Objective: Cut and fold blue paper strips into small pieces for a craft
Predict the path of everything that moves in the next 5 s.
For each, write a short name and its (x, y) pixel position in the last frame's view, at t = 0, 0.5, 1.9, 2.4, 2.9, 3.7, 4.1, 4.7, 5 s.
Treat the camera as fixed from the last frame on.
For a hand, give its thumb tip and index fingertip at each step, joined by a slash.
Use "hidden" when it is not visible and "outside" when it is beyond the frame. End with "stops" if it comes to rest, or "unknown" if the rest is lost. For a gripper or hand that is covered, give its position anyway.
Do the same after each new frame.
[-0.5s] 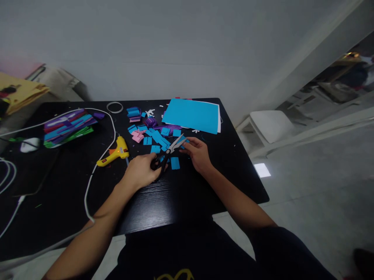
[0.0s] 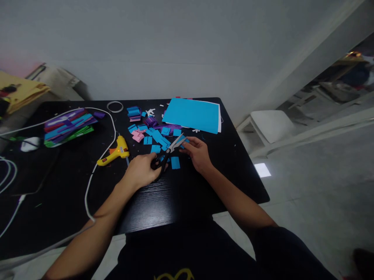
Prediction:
black-handled scissors: (167, 152) (167, 152) (167, 152) (167, 151) (162, 147) (160, 143) (165, 149) (167, 151) (168, 152)
left hand: (165, 165)/(156, 167) (165, 165)/(156, 167) (161, 163)/(155, 166) (160, 163)/(155, 165) (163, 159)/(153, 167) (160, 156)/(149, 164) (165, 161)/(152, 168) (166, 164)/(156, 166) (163, 164)/(156, 168)

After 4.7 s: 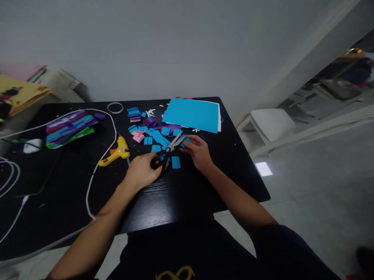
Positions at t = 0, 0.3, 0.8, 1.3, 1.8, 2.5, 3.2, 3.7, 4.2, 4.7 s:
small folded blue paper piece: (183, 142) (184, 142) (184, 142) (184, 142) (184, 142) (179, 145) (171, 153) (174, 154) (178, 147) (169, 157)
left hand: (166, 163)/(156, 166) (163, 164)/(157, 168) (164, 165)/(157, 168) (164, 164)/(158, 168) (163, 163)/(158, 167) (157, 157)/(153, 154) (161, 156)/(162, 154) (164, 154)/(163, 157) (162, 153)/(161, 157) (165, 157)/(166, 160)
right hand: (183, 142)/(187, 137) (183, 141)/(187, 138) (184, 141)/(187, 138) (183, 142)/(186, 139) (183, 142)/(187, 138) (178, 146)/(180, 140) (169, 156)/(179, 152) (172, 151)/(175, 150) (180, 148)/(176, 147) (166, 161)/(168, 156)

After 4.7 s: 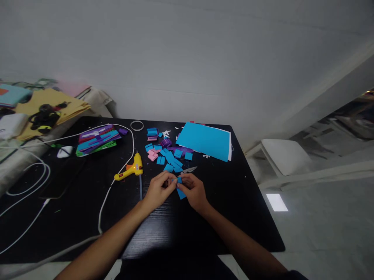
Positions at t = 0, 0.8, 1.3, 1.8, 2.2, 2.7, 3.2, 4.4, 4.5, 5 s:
yellow hot glue gun: (134, 167) (134, 167) (136, 166) (134, 161) (135, 165) (135, 165) (138, 166) (126, 160) (127, 161) (129, 163)
small folded blue paper piece: (179, 180) (173, 182) (167, 169) (166, 157) (158, 155) (157, 156) (156, 155) (150, 167) stops
left hand: (176, 180)/(176, 183) (165, 178)/(165, 184) (132, 174)/(133, 166) (140, 168)/(138, 162) (138, 168)/(137, 173) (139, 167)/(136, 175) (142, 169)/(138, 176) (139, 160)/(136, 162) unknown
right hand: (176, 184)/(179, 178) (174, 184)/(174, 183) (165, 177)/(168, 169) (163, 158)/(164, 157) (158, 154)/(159, 154) (158, 155)/(158, 154) (158, 156)/(157, 153) (147, 169)/(152, 162) stops

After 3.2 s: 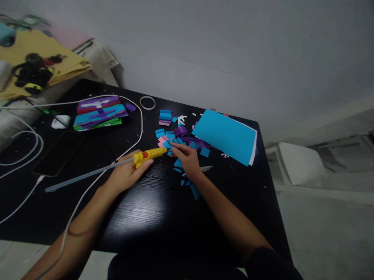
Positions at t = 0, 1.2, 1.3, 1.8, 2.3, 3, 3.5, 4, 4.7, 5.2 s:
yellow hot glue gun: (146, 156) (133, 148) (133, 148) (136, 151) (133, 150) (138, 156) (140, 157) (142, 159) (138, 151) (145, 152)
small folded blue paper piece: (168, 145) (160, 160) (158, 160) (157, 158) (165, 155) (169, 153) (167, 153) (170, 151) (171, 150) (165, 159)
left hand: (150, 161)/(145, 166) (149, 150)/(144, 151) unknown
right hand: (171, 147)/(169, 142) (157, 162)/(163, 153) (155, 164)/(161, 154) (157, 162)/(162, 153) (166, 153)/(166, 147) (170, 153)/(172, 147) (168, 153)/(170, 148) (171, 151)/(173, 146) (172, 150)/(174, 145) (161, 163)/(168, 150)

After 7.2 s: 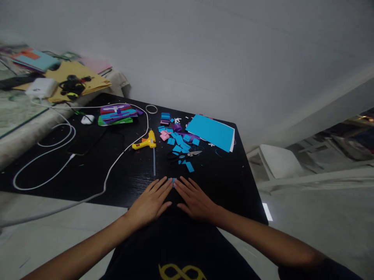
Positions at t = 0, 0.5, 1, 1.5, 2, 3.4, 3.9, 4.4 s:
left hand: (170, 202)/(176, 184) (172, 214)/(176, 184) (170, 212)/(175, 185) (168, 211)/(175, 185) (166, 211)/(175, 185) unknown
right hand: (178, 206)/(173, 185) (177, 211)/(173, 185) (177, 211)/(172, 185) (181, 210)/(171, 185) (182, 208)/(171, 184) (190, 198)/(171, 186) stops

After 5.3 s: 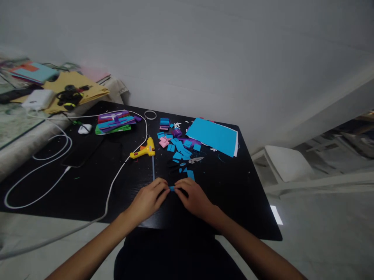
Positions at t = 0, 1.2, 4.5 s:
left hand: (168, 190)/(171, 192) (176, 187)/(173, 192) unknown
right hand: (176, 191)/(173, 190) (226, 147)/(228, 144) (208, 155)/(209, 149)

